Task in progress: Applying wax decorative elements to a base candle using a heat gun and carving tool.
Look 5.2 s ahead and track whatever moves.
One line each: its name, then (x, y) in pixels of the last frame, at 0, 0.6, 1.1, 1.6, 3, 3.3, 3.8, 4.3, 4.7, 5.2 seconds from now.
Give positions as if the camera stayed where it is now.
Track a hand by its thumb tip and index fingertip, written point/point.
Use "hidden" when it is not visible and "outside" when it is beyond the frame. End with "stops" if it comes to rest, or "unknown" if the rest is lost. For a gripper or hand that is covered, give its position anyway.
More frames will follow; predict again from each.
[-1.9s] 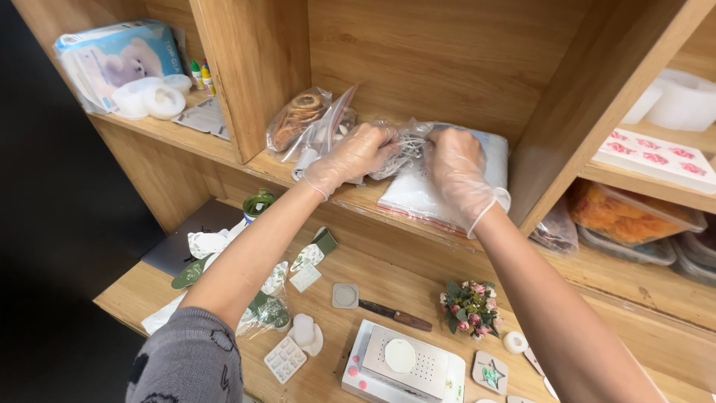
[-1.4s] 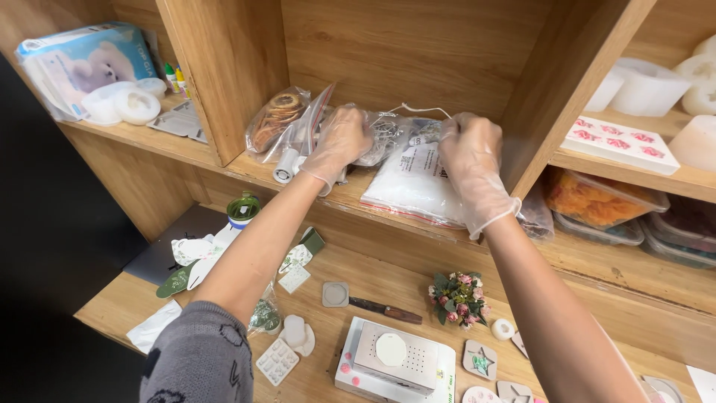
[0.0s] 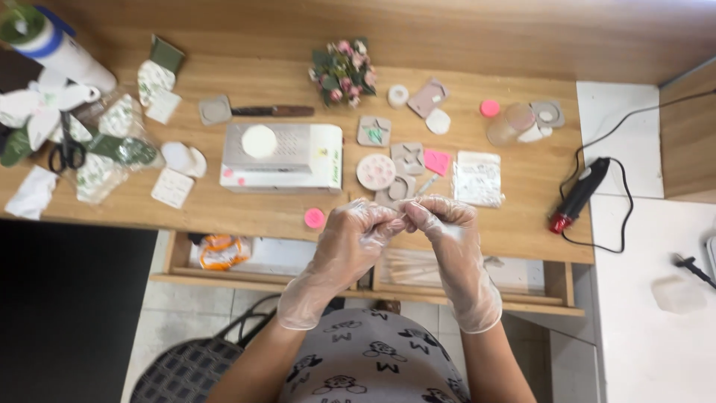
wooden-handled awl: hidden (364, 209) (356, 200) (420, 210) (462, 211) (446, 209) (444, 209) (439, 211) (445, 213) (446, 212)
pink wax flower: (389, 223) (389, 223) (389, 223) (389, 223) (407, 209) (406, 204) (409, 201) stops
white candle wick: hidden (395, 267) (338, 242) (356, 217) (364, 188) stops
left hand: (400, 225)/(401, 226) (380, 284)/(381, 282) (330, 260)/(333, 259) (351, 234)/(357, 234) (398, 209)/(405, 208) (398, 204)/(402, 201) (405, 205)/(407, 197) (406, 206)/(409, 198) (409, 202)/(411, 196) (414, 201)/(416, 195)
right hand: (405, 206)/(401, 208) (438, 251)/(434, 251) (356, 220)/(363, 220) (411, 239)/(415, 244) (434, 214)/(439, 217) (425, 211)/(431, 213) (427, 211)/(429, 212) (422, 209)/(424, 209) (429, 211)/(432, 212) (431, 210)/(431, 211)

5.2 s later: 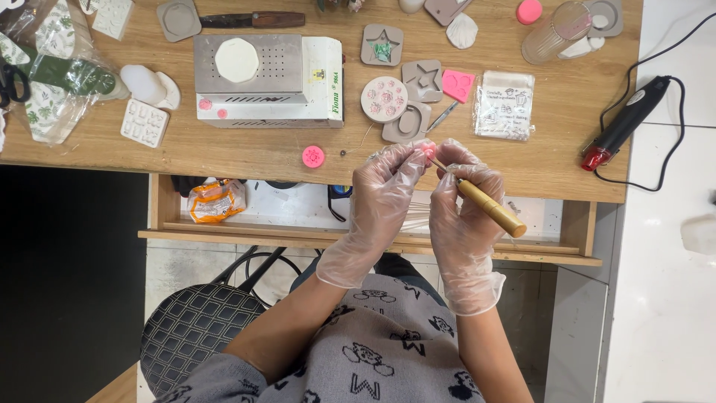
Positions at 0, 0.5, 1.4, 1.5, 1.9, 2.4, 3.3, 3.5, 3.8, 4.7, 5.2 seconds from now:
wooden-handled awl: (479, 198) (481, 201) (467, 209) (466, 208) (471, 214) (535, 212) (453, 157) (460, 160) (461, 165) (409, 146) (409, 146)
pink wax flower: (427, 151) (428, 152) (425, 154) (425, 154) (429, 154) (421, 155) (411, 150) (412, 149) (408, 151) (351, 150) (287, 173)
left hand: (428, 154)/(431, 145) (430, 150)/(436, 149) (428, 153)/(432, 147) (428, 153)/(431, 147) (429, 156)/(432, 144) (413, 152)/(417, 140) (403, 150)/(399, 125) (403, 148)/(399, 129) (400, 147)/(400, 132) (355, 152)/(353, 133) (284, 174)/(281, 154)
right hand: (448, 168)/(449, 171) (451, 169)/(451, 174) (445, 170)/(443, 175) (443, 171)/(442, 176) (449, 174)/(448, 181) (494, 173)/(497, 177) (397, 159)/(409, 134) (405, 157)/(414, 131) (412, 158)/(417, 135) (357, 153)/(368, 142) (422, 156)/(409, 150)

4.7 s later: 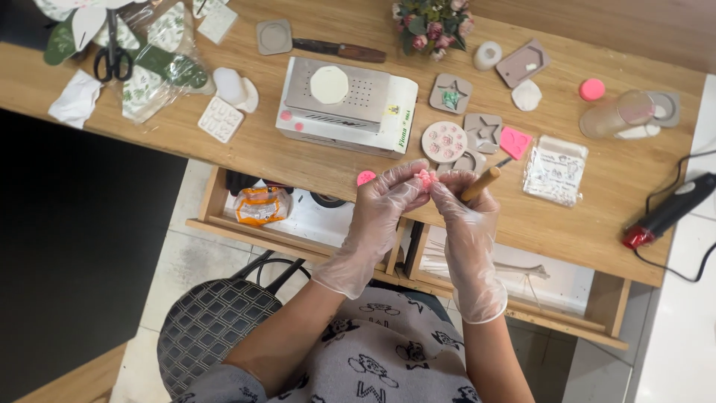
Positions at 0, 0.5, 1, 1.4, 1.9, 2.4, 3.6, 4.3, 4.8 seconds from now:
wooden-handled awl: (478, 186) (471, 191) (556, 219) (601, 234) (677, 191) (574, 169) (517, 159) (360, 212) (401, 200)
pink wax flower: (425, 179) (362, 188) (519, 140) hidden hidden hidden hidden hidden hidden
left hand: (422, 182)/(421, 165) (356, 189)/(354, 170) (519, 139)/(517, 126) (599, 93)/(599, 83) (584, 112)/(594, 119) (516, 141)/(529, 153) (457, 162)/(464, 196) (399, 234)/(406, 240) (300, 173)/(301, 173)
right hand: (428, 183)/(439, 175) (475, 197)/(461, 189) (507, 234)/(511, 225) (521, 254)/(525, 246) (554, 220)/(554, 205) (506, 198)/(509, 180) (479, 163)/(476, 181) (428, 188)/(398, 192) (487, 182)/(461, 190)

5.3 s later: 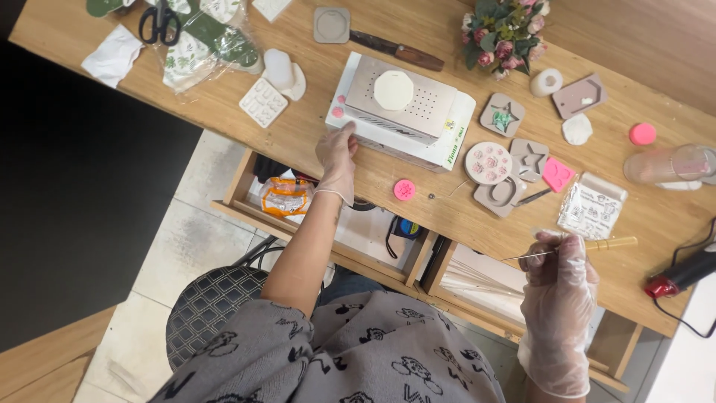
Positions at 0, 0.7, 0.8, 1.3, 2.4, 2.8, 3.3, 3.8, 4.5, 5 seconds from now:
wooden-handled awl: (582, 247) (545, 230) (541, 236) (536, 253) (563, 229) (540, 236) (531, 219) stops
small round pink wax piece: (379, 143) (433, 176) (445, 181) (471, 193) (434, 184) (399, 187) (422, 216) (414, 210) hidden hidden
black heat gun with red nozzle: (685, 275) (685, 275) (685, 275) (685, 275) (685, 275) (685, 275) (702, 264) outside (693, 279) (614, 181)
left hand: (350, 123)/(347, 128) (423, 171)/(427, 160) (438, 177)/(442, 166) (466, 192)/(471, 179) (431, 186)/(428, 169) (395, 189)/(393, 173) (418, 218)/(415, 204) (409, 213)/(405, 198) (366, 106)/(373, 98) (402, 107)/(391, 65)
right hand: (573, 238)/(547, 238) (500, 209)/(501, 201) (491, 210)/(496, 202) (494, 212)/(490, 213) (536, 225)/(522, 239) (521, 238)/(516, 258) (696, 269)/outside outside outside outside/(680, 133)

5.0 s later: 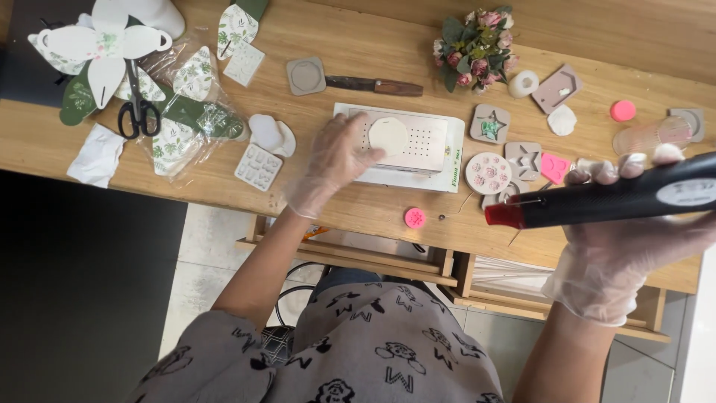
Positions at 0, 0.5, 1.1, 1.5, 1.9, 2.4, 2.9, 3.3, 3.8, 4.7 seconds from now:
small round pink wax piece: hidden hidden hidden hidden hidden hidden hidden (331, 177) (356, 166) (390, 171)
black heat gun with red nozzle: (610, 198) (570, 208) (439, 111) (433, 106) (433, 107) (432, 105) (445, 100) (442, 100) (468, 107) (689, 275)
left hand: (388, 151)/(366, 111) (400, 171)/(387, 129) (402, 169)/(388, 127) (403, 171)/(389, 126) (394, 155)/(373, 118) (355, 165)/(348, 142) (328, 165)/(337, 162) (332, 176)/(343, 164) (358, 168)/(362, 155) (386, 175)/(387, 161)
right hand: outside/(667, 161) (704, 222)/(637, 181) (466, 117)/(493, 96) (444, 111)/(465, 93) (435, 113)/(457, 92) (428, 104)/(450, 87) (435, 99)/(458, 80) (429, 102)/(448, 82) (448, 108)/(470, 89) outside

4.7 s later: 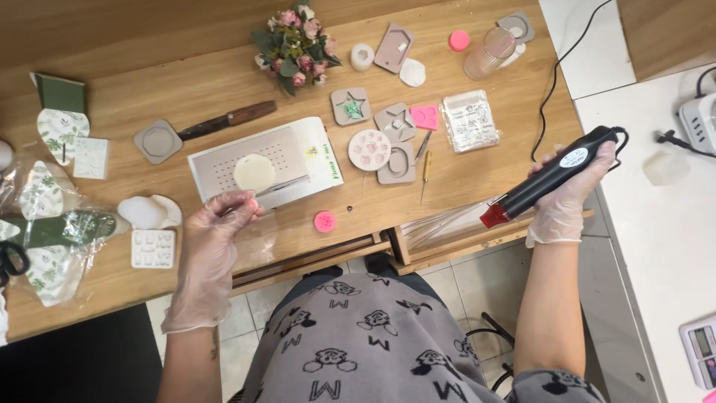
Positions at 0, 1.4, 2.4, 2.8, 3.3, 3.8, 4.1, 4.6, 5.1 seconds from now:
small round pink wax piece: (253, 204) (288, 202) (247, 203) (243, 205) (254, 185) stops
black heat gun with red nozzle: (550, 177) (543, 132) stops
metal tweezers: (423, 147) hidden (266, 206) (251, 210) (256, 192) (260, 179) (256, 173) (262, 170) (254, 144)
left hand: (249, 209)/(245, 195) (303, 209)/(282, 190) (271, 203)/(260, 190) (266, 205)/(260, 193) (249, 197)/(241, 177) (264, 188)/(258, 175) (265, 188)/(259, 174) (203, 206)/(196, 190) (222, 189)/(209, 182)
right hand: (619, 146)/(569, 146) (428, 150)/(441, 148) (306, 204)/(294, 196) (295, 208)/(287, 203) (290, 187)/(285, 190) (294, 176)/(291, 171) (294, 168)/(292, 165) (300, 167)/(294, 166) (258, 171)/(282, 143)

